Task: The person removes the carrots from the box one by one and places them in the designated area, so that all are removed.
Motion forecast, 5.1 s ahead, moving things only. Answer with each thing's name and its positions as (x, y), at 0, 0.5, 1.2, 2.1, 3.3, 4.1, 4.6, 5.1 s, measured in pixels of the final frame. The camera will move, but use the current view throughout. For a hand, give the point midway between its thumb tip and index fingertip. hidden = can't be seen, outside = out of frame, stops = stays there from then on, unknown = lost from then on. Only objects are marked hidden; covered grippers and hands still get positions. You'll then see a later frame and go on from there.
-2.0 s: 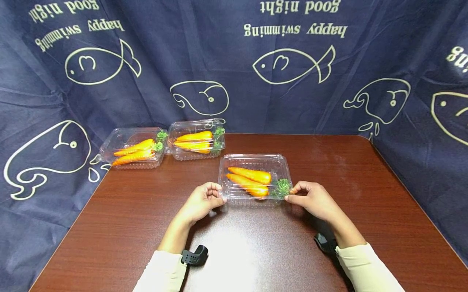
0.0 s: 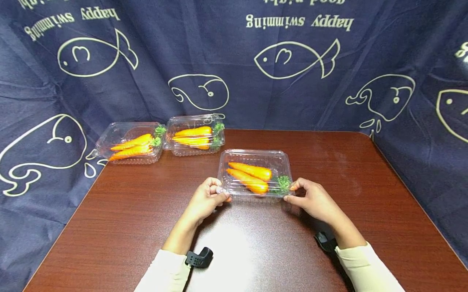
right hand: (293, 196) (293, 196) (293, 195) (293, 193) (292, 193) (296, 188) (296, 180) (295, 179)

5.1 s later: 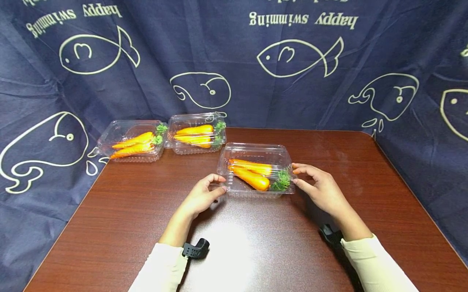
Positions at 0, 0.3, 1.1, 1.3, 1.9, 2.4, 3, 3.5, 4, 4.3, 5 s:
clear plastic clamshell box: (257, 170) (256, 169) (258, 165) (258, 163) (258, 158) (258, 156) (260, 158) (260, 160) stops
right hand: (297, 178) (297, 175) (301, 151) (302, 145) (298, 128) (294, 121) (293, 123) (290, 129) (288, 132) (286, 134) (280, 126)

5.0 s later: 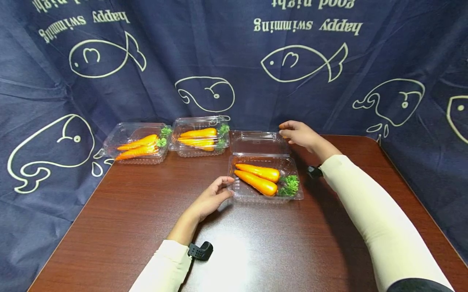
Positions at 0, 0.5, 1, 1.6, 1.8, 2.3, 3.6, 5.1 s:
orange carrot with green top: (263, 172) (263, 172) (263, 172) (263, 172) (263, 172) (262, 172) (263, 165) (278, 149)
right hand: (284, 130) (267, 139) (261, 154) (260, 166) (262, 168) (262, 170) (266, 165) (281, 149)

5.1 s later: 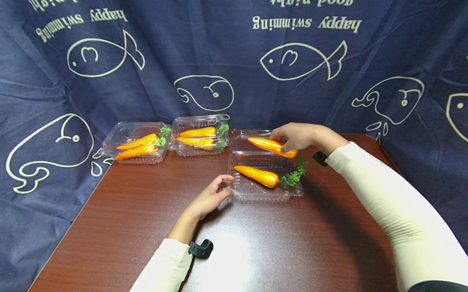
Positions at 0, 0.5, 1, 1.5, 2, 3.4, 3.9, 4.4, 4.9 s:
orange carrot with green top: (277, 148) (285, 149) (294, 149) (302, 149) (310, 150) (322, 148) stops
right hand: (280, 147) (289, 148) (300, 151) (308, 151) (314, 152) (331, 149) (333, 147) (329, 145) (322, 139)

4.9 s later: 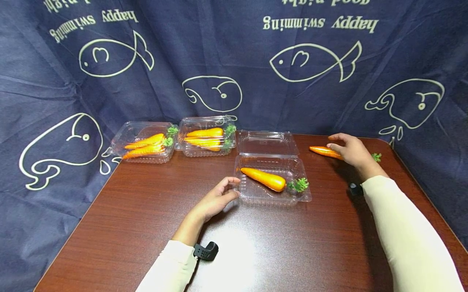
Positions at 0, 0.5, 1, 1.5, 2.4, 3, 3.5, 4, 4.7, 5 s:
orange carrot with green top: (268, 179) (268, 179) (268, 179) (268, 179) (268, 179) (267, 179) (267, 180) (269, 176) (273, 169) (281, 165)
right hand: (333, 142) (320, 142) (300, 150) (284, 163) (265, 172) (264, 175) (265, 178) (268, 174) (274, 167) (283, 165)

